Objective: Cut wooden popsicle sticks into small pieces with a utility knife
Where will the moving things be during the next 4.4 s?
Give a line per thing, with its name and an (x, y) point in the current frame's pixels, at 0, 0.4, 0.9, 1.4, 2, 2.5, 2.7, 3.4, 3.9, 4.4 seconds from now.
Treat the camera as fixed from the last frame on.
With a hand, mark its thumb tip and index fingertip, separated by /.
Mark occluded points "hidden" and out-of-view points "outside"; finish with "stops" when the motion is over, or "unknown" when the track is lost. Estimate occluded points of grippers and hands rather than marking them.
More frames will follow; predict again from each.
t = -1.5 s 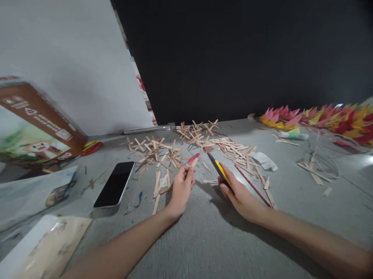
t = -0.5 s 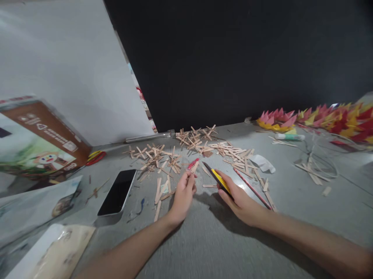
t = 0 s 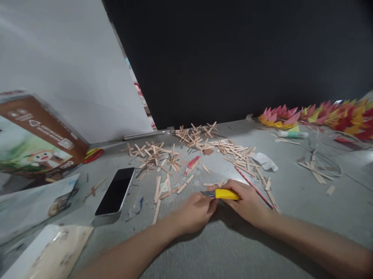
yellow and black utility knife: (223, 194) (222, 193) (222, 194) (222, 195) (225, 189) (221, 184) stops
short wooden popsicle stick: (218, 188) (218, 186) (217, 186) (218, 186) (196, 168) (198, 169) (200, 170) stops
left hand: (218, 200)/(222, 203) (217, 200)/(220, 204) (218, 201)/(222, 194) (218, 202)/(225, 198) (200, 175)/(198, 176) (201, 178)/(199, 180) (202, 179)/(200, 181) (202, 181)/(202, 181) (202, 181)/(202, 185) (202, 179)/(203, 185)
right hand: (222, 194)/(222, 195) (224, 194)/(219, 193) (224, 195)/(221, 196) (223, 196)/(220, 197) (220, 191)/(223, 195) (222, 191)/(216, 181) (223, 192)/(214, 178) stops

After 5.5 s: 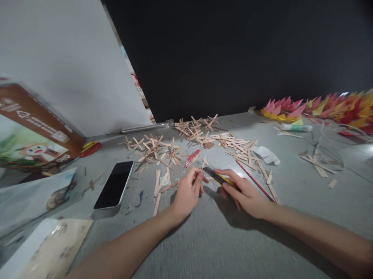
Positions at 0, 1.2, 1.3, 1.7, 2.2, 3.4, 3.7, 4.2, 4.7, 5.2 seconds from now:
left hand: (203, 172)/(204, 178) (203, 169)/(201, 176) (202, 169)/(201, 177) (201, 167)/(203, 175) (200, 167)/(203, 176) (206, 174)/(205, 169) (206, 176)/(206, 169) (205, 175)/(207, 171) stops

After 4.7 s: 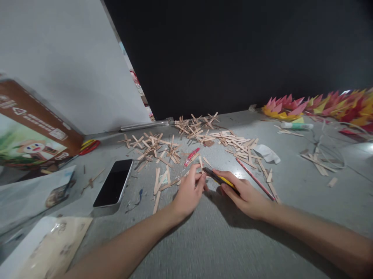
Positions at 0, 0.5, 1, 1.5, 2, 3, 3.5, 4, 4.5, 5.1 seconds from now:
yellow and black utility knife: (221, 179) (221, 179) (220, 178) (222, 177) (225, 168) (221, 175) (221, 176) (221, 181) stops
short wooden popsicle stick: (201, 164) (202, 167) (201, 164) (195, 160) (203, 175) (191, 165) (198, 169) (195, 165) (197, 165) (198, 167)
left hand: (206, 174)/(206, 169) (206, 173)/(207, 171) (204, 172)/(201, 161) (199, 166)/(195, 162) (210, 173)/(208, 177) (200, 166)/(193, 167) (205, 173)/(203, 168) (205, 172)/(201, 170) (205, 174)/(203, 169) (205, 174)/(205, 167)
right hand: (224, 186)/(212, 172) (223, 186)/(212, 174) (222, 183)/(212, 171) (223, 184)/(213, 171) (225, 174)/(221, 167) (223, 182)/(214, 169) (222, 183)/(212, 170) (222, 187)/(209, 173) stops

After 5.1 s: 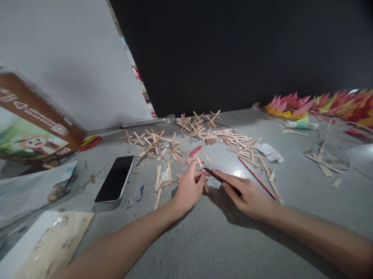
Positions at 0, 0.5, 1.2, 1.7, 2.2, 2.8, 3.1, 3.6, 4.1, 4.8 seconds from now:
short wooden popsicle stick: (200, 164) (202, 165) (204, 166) (206, 167) stops

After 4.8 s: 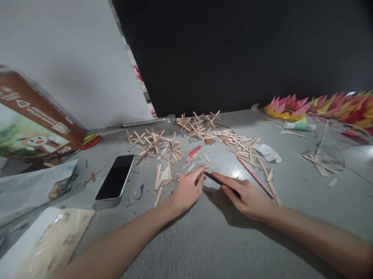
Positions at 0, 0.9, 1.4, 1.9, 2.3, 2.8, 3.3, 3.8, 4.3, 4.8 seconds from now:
yellow and black utility knife: (223, 183) (220, 180) (221, 179) (227, 171) (227, 172) (226, 173) (225, 173) (225, 175) (223, 177) (222, 178)
short wooden popsicle stick: (207, 167) (200, 165) (196, 166) (179, 162) (186, 159) (188, 157) (191, 155) stops
wooden popsicle stick: (188, 170) (188, 170) (188, 170) (188, 170) (188, 170) (188, 170) (196, 169) (201, 162) stops
small red glue tube: (194, 153) (194, 153) (194, 153) (194, 153) (194, 153) (195, 152) (203, 153) stops
left hand: (204, 175)/(209, 168) (204, 172)/(197, 153) (198, 171)/(202, 169) (181, 160)/(182, 158) (186, 169)/(188, 158) (188, 168)/(193, 163) (189, 159)/(192, 164) (206, 170)/(204, 163) (206, 169)/(202, 160) (204, 166)/(202, 164)
right hand: (225, 188)/(211, 173) (223, 185)/(208, 171) (224, 185)/(212, 169) (228, 179)/(219, 164) (227, 179)/(218, 164) (226, 180)/(217, 165) (226, 179)/(216, 166) (226, 182)/(216, 167) (224, 184)/(213, 170) (225, 185)/(213, 171)

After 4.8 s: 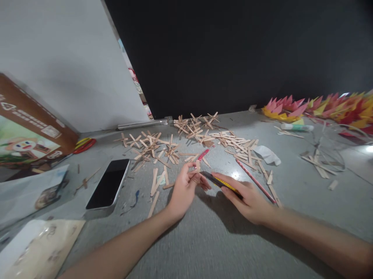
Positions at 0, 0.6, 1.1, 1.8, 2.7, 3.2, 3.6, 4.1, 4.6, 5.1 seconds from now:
wooden popsicle stick: (198, 167) (195, 163) (198, 164) (203, 163) (204, 164) (206, 167) (207, 169) (207, 166) (207, 165) (203, 167)
left hand: (203, 170)/(200, 168) (202, 169)/(205, 170) (204, 172)/(202, 171) (204, 170)/(201, 182) (200, 166)/(205, 180) (202, 169)/(201, 185) (202, 170)/(203, 186) (203, 170)/(202, 182) (201, 170)/(205, 178) (202, 173)/(205, 174)

